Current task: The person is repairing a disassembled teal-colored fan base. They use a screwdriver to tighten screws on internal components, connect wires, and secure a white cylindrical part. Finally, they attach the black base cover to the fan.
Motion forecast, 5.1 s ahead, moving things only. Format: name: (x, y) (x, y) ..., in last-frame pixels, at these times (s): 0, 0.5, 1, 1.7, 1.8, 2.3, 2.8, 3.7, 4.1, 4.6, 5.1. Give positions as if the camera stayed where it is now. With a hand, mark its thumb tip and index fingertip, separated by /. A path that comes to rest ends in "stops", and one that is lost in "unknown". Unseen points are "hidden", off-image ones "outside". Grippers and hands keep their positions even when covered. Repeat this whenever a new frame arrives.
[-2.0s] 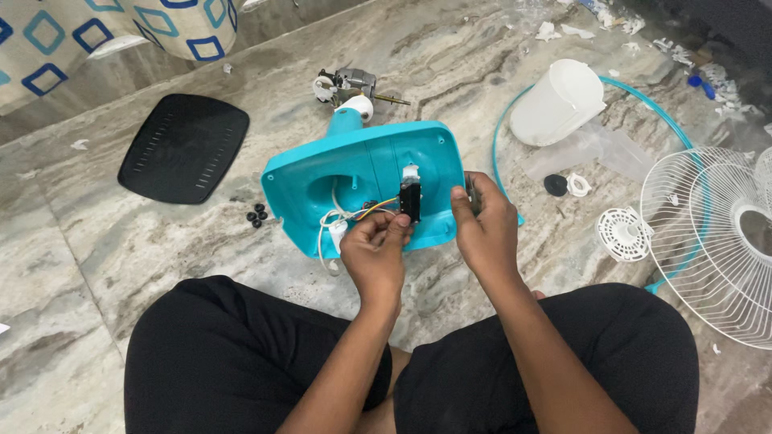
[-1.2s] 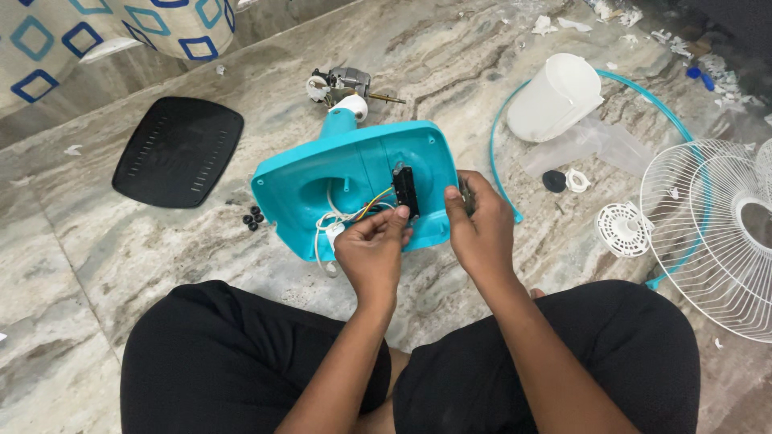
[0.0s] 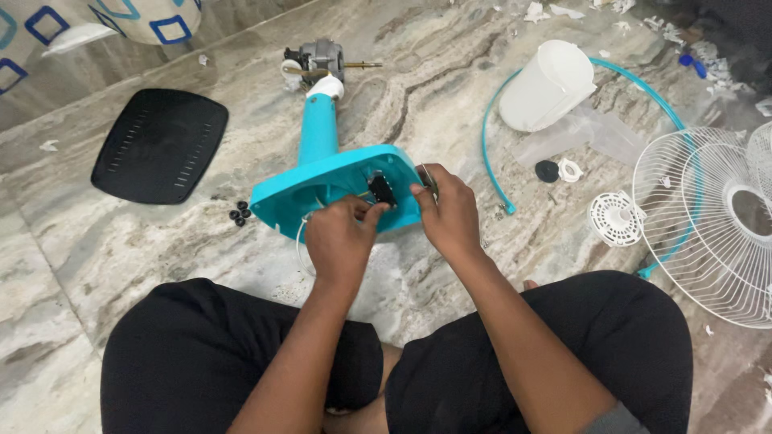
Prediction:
green-handled screwdriver: (431, 186) (429, 186) (432, 183) (498, 191) (506, 192) hidden hidden (479, 198) (439, 196) (419, 195) (418, 195)
small metal screw: hidden hidden hidden hidden hidden hidden hidden hidden (404, 192) (387, 184) (386, 185)
left hand: (386, 207)/(369, 211) (385, 210)/(362, 204) (390, 213)/(368, 211) (387, 202)/(371, 206) (382, 199)/(368, 199) (380, 194)/(373, 184) (380, 190)/(375, 186) stops
right hand: (413, 184)/(419, 170) (406, 195)/(420, 180) (396, 202)/(424, 168) (500, 204)/(500, 203) (497, 213)/(504, 213) (499, 209)/(508, 211) (488, 228)/(497, 232) (468, 216)/(476, 211) (402, 198)/(407, 192) (387, 191)/(391, 184) (385, 189)/(388, 185)

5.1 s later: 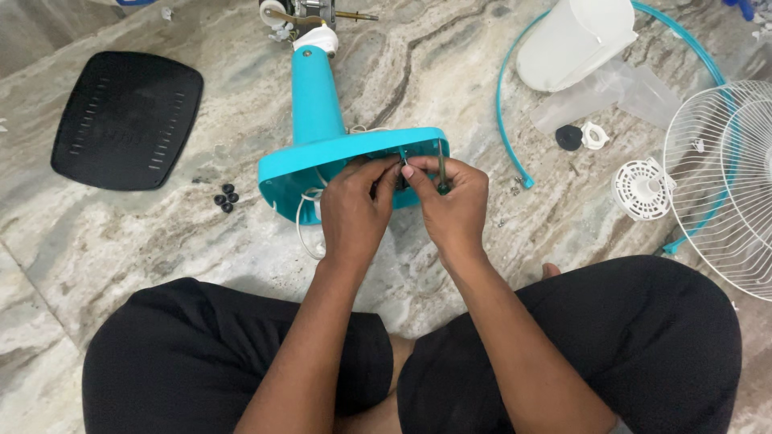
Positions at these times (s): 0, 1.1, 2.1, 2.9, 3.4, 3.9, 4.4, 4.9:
green-handled screwdriver: (443, 175) (432, 177) (453, 173) (447, 177) (455, 174) (484, 173) (447, 179) (447, 172)
small metal screw: (405, 163) hidden hidden hidden hidden hidden (416, 191) (407, 174)
left hand: (396, 167)/(394, 159) (398, 168)/(395, 159) (376, 173)/(377, 169) (416, 309)/(415, 306) (416, 297)/(416, 295) (409, 294)/(409, 291) (411, 189)/(409, 183) (406, 173)/(402, 168)
right hand: (404, 169)/(407, 164) (405, 164)/(408, 168) (422, 177)/(430, 175) (422, 190)/(428, 188) (433, 187)/(438, 187) (455, 186)/(464, 184) (418, 186)/(416, 187) (410, 178)/(413, 172)

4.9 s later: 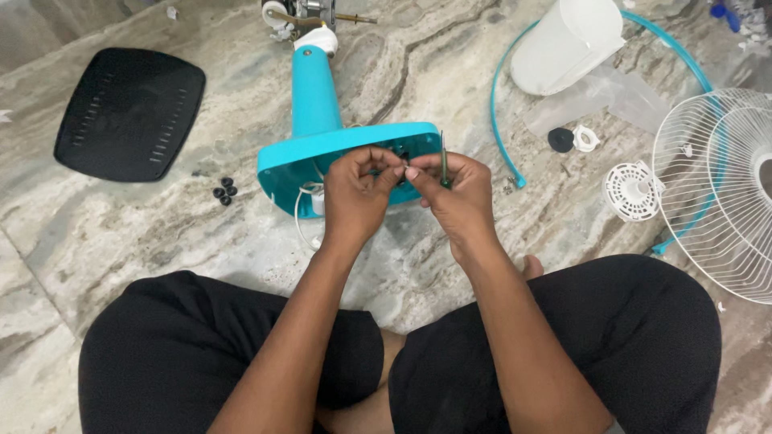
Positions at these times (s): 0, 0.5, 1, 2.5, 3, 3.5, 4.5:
green-handled screwdriver: (444, 166) (438, 170) (435, 166) (424, 209) stops
left hand: (403, 166)/(400, 162) (399, 163)/(393, 144) (398, 165)/(395, 149) (405, 165)/(400, 146) stops
right hand: (407, 172)/(410, 166) (410, 164)/(413, 163) (407, 158)/(411, 159) (420, 218)/(425, 204) (412, 217)/(420, 196) (416, 217)/(425, 191) (418, 211)/(431, 183)

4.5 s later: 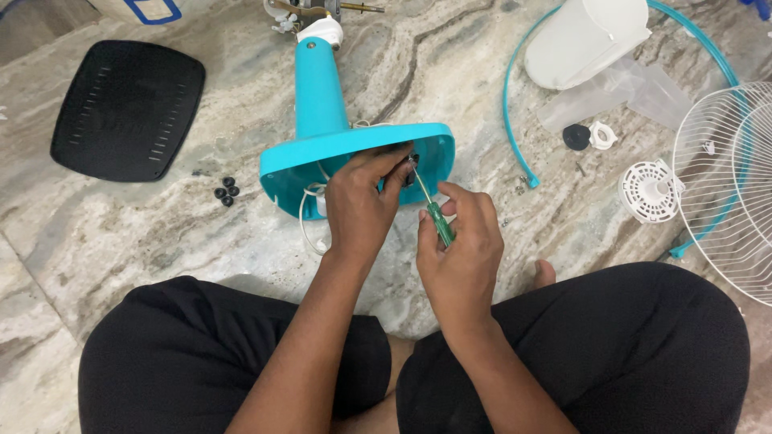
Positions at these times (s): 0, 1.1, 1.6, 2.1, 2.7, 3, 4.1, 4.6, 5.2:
left hand: (411, 164)/(408, 142) (410, 162)/(409, 141) (409, 163)/(408, 143) (409, 161)/(408, 142) (402, 176)/(401, 168) (412, 187)/(422, 183) (415, 182)/(423, 178) (418, 178)/(424, 178) (412, 176)/(422, 177)
right hand: (426, 215)/(440, 186) (422, 209)/(435, 188) (421, 213)/(431, 199) (431, 194)/(432, 189) (431, 197)/(431, 186) (429, 199)/(428, 193) (421, 213)/(432, 204) (427, 216)/(434, 201) (415, 220)/(436, 200)

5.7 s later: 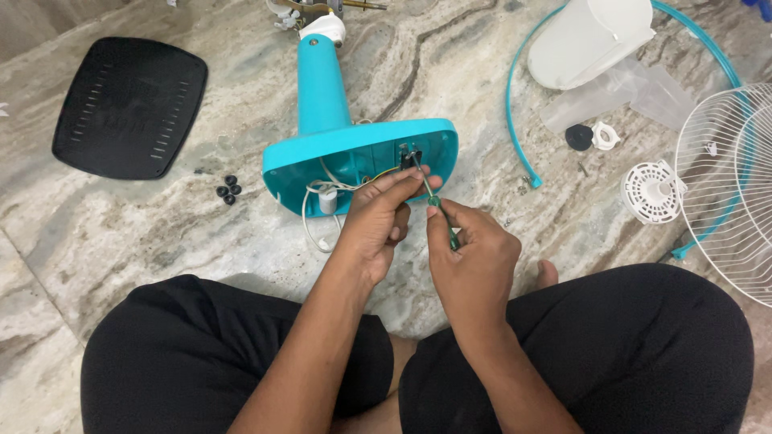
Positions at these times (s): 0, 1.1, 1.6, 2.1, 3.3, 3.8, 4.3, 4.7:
left hand: (416, 175)/(429, 173) (417, 175)/(427, 175) (418, 178)/(430, 177) (418, 178)/(427, 177) (420, 178)/(424, 174) (415, 164)/(396, 105) (414, 172)/(399, 112) (413, 176)/(400, 114)
right hand: (432, 209)/(438, 195) (416, 220)/(439, 203) (435, 208)/(437, 211) (429, 211)/(438, 206) (432, 206)/(437, 204) (421, 215)/(436, 204) (425, 206)/(431, 205) (437, 198)/(426, 210)

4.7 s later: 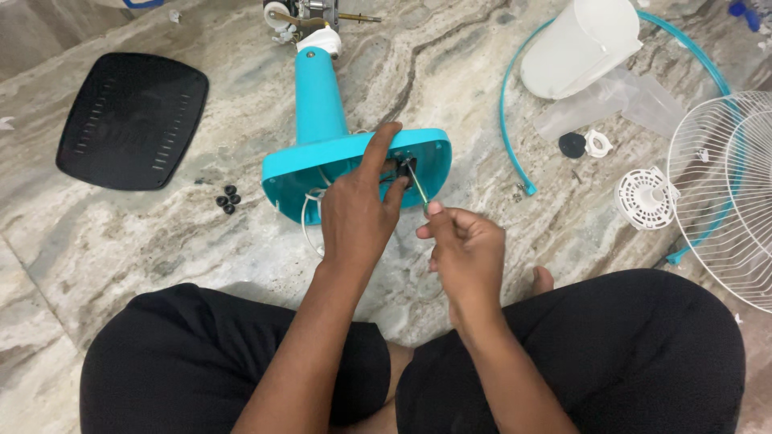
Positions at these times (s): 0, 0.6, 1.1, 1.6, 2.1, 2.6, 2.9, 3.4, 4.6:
green-handled screwdriver: (427, 203) (424, 208) (426, 204) (423, 209) (426, 206) (423, 201) (423, 202) (491, 206) (515, 194)
left hand: (407, 182)/(392, 122) (404, 179)/(391, 118) (399, 180)/(393, 118) (399, 183)/(394, 118) (388, 183)/(392, 120) (388, 184)/(394, 118) (387, 182)/(396, 114) (395, 187)/(369, 127) (398, 221)/(396, 215)
right hand: (430, 204)/(420, 216) (431, 202)/(412, 215) (421, 210)/(422, 200) (425, 205)/(410, 208) (418, 211)/(422, 203) (422, 208)/(416, 206) (416, 208)/(413, 204) (476, 223)/(483, 217) (514, 228)/(533, 208)

